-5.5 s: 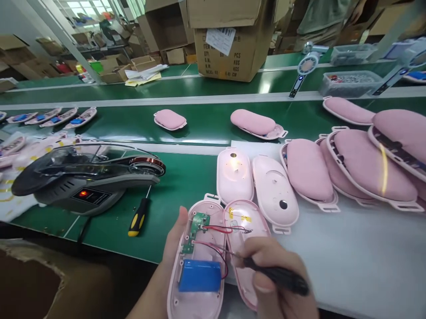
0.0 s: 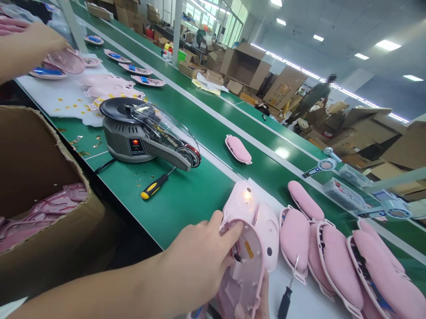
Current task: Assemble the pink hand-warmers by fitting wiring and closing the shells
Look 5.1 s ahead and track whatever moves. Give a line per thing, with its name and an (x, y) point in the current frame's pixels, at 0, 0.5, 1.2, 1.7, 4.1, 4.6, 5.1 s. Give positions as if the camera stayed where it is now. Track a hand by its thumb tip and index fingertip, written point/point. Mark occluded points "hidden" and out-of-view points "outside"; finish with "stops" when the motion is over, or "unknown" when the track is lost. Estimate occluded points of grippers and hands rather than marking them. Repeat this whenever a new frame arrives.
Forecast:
pink hand-warmer: (238, 270) (225, 273) (226, 272) (218, 269) (233, 229) (248, 277) (211, 256)
left hand: (226, 258)/(239, 227) (216, 246)/(232, 215) (213, 247)/(234, 228) (208, 243)/(216, 250) (240, 228)/(251, 197) (258, 281)/(267, 221) (240, 212)/(248, 246)
right hand: (246, 299)/(251, 253) (235, 287)/(247, 255) (242, 282)/(248, 250) (228, 277)/(236, 249) (311, 222)/(285, 207) (293, 238)/(245, 256) (253, 240)/(250, 224)

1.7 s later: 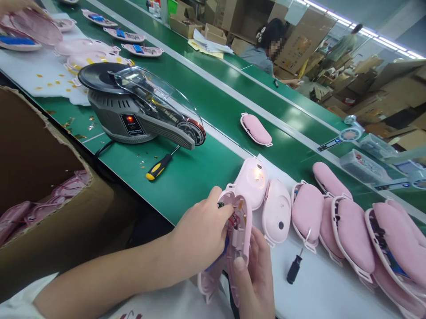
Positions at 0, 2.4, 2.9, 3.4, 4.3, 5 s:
pink hand-warmer: (230, 244) (249, 209) (270, 261) (223, 234) (243, 219) (226, 211)
left hand: (217, 220)/(226, 226) (257, 209)/(267, 173) (286, 272)/(285, 198) (252, 190)/(260, 222) (229, 211)/(235, 212) (207, 210)/(224, 205)
right hand: (241, 252)/(247, 225) (350, 200)/(309, 182) (324, 218)/(262, 237) (269, 219)/(265, 202) (259, 229)/(257, 219) (229, 217)/(222, 203)

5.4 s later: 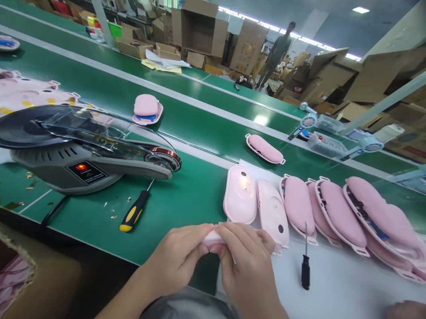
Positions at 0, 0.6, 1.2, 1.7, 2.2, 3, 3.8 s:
pink hand-warmer: (221, 237) (233, 238) (234, 217) (249, 123) (270, 143) stops
pink hand-warmer: (240, 195) (240, 195) (240, 195) (243, 195) (244, 207) (242, 242) (232, 243)
left hand: (207, 246)/(219, 246) (218, 239)/(229, 232) (198, 238)/(203, 218) (242, 197)/(232, 195) (241, 208)/(236, 188) (231, 206)/(260, 217) (233, 236)/(221, 194)
right hand: (227, 239)/(215, 235) (249, 245)/(240, 236) (262, 210)/(258, 204) (245, 129)/(246, 129) (267, 212)/(252, 193) (279, 252)/(261, 217) (261, 260)/(254, 229)

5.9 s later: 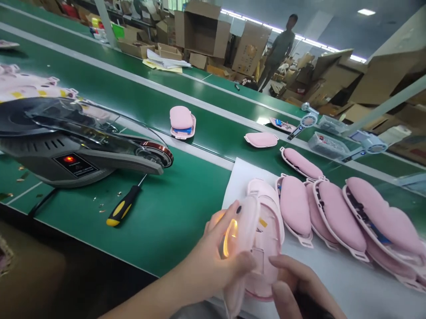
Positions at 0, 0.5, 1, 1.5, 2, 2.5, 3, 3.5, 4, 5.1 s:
pink hand-warmer: (248, 251) (245, 238) (247, 236) (247, 237) (248, 237) (243, 238) (258, 236) (210, 242) (228, 251) hidden
black-handled screwdriver: hidden hidden (303, 264) (295, 266) (300, 269) (293, 287) (274, 267) stops
left hand: (251, 254)/(233, 204) (250, 245)/(227, 203) (252, 243)/(227, 202) (253, 243)/(227, 202) (252, 243)/(228, 202) (244, 228)/(224, 194) (266, 226)/(240, 189) (222, 234)/(210, 188) (214, 215)/(223, 182) unknown

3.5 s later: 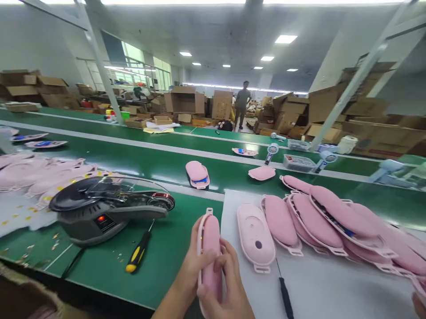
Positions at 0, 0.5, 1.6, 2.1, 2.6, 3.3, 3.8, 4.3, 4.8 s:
pink hand-warmer: (210, 259) (221, 259) hidden (231, 284) (219, 312) (227, 280) (222, 268) (214, 271) (224, 268)
left hand: (213, 244)/(205, 218) (204, 229)/(214, 211) unknown
right hand: (196, 286)/(208, 274) (238, 269)/(232, 237) unknown

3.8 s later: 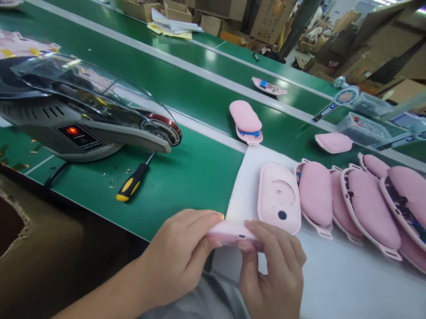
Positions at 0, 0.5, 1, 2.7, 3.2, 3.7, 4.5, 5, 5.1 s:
pink hand-warmer: (233, 235) (220, 235) (235, 234) (359, 113) stops
pink hand-warmer: (246, 121) (246, 121) (246, 121) (249, 125) (247, 123) (235, 112) (222, 223) (227, 230) (229, 231)
left hand: (215, 237)/(226, 223) (205, 234)/(214, 222) (215, 240)/(222, 214) (217, 160)/(217, 160) (223, 171)/(222, 173) unknown
right hand: (247, 240)/(245, 230) (224, 240)/(231, 227) (249, 247)/(251, 231) (259, 118)/(267, 113) (246, 105)/(253, 105) (220, 102)/(233, 84) (258, 220)/(254, 202) (250, 234)/(237, 208) (247, 235)/(230, 218)

